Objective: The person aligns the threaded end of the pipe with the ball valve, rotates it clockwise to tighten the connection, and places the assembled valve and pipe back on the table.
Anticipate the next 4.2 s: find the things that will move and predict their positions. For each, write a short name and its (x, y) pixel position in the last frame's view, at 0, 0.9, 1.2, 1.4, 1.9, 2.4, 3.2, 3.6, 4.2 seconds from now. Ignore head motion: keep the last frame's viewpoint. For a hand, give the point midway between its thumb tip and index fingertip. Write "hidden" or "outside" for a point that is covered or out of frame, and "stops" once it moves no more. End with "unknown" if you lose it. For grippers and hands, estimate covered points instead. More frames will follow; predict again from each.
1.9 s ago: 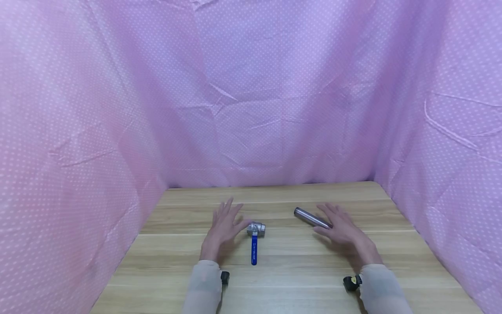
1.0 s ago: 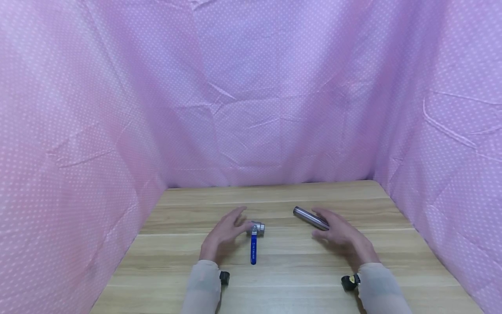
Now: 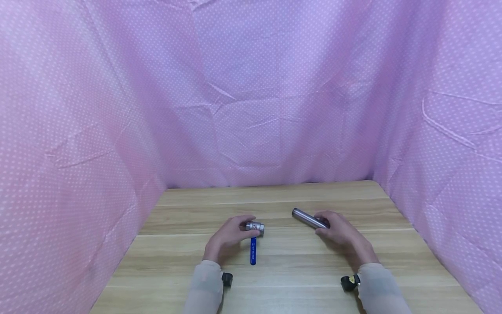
steel ball valve with blue handle: (254, 230) (255, 230) (255, 229) (256, 228) (254, 216) (252, 207) (248, 198) stops
threaded steel pipe: (310, 219) (310, 219) (310, 216) (311, 215) (309, 207) (308, 201) (306, 193) (305, 193) (303, 196)
left hand: (255, 227) (256, 229) (256, 229) (256, 227) (254, 215) (251, 206) (246, 198) stops
right hand: (315, 228) (316, 225) (315, 221) (316, 219) (315, 210) (314, 203) stops

